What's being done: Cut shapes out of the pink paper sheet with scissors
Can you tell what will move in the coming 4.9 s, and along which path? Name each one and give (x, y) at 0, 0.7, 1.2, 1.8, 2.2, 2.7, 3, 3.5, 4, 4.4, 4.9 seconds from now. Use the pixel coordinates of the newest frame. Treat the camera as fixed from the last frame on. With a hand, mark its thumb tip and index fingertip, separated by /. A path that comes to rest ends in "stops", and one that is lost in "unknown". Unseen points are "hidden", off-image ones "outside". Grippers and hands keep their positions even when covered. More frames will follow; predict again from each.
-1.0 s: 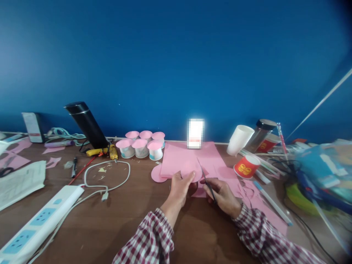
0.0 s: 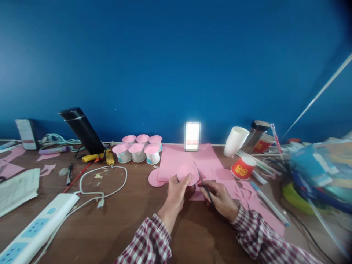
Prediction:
black-handled scissors: (203, 184) (204, 184) (209, 178) (210, 174) (209, 177) (208, 178) (208, 179) (202, 182) stops
left hand: (192, 173)/(192, 177) (192, 173)/(190, 175) (190, 172)/(188, 173) (189, 173)/(187, 181) (191, 173)/(189, 177) (191, 173)/(188, 174) (189, 171)/(188, 174) (188, 172)/(186, 175) (189, 173)/(183, 172) (190, 173)/(186, 172) (192, 174)/(186, 172)
right hand: (199, 188)/(197, 187) (199, 188)/(197, 188) (204, 181)/(204, 171) (207, 179)/(210, 164) (205, 180)/(206, 168) (202, 184)/(203, 173) (203, 183)/(200, 176) (200, 189)/(194, 182) (200, 190)/(194, 184) stops

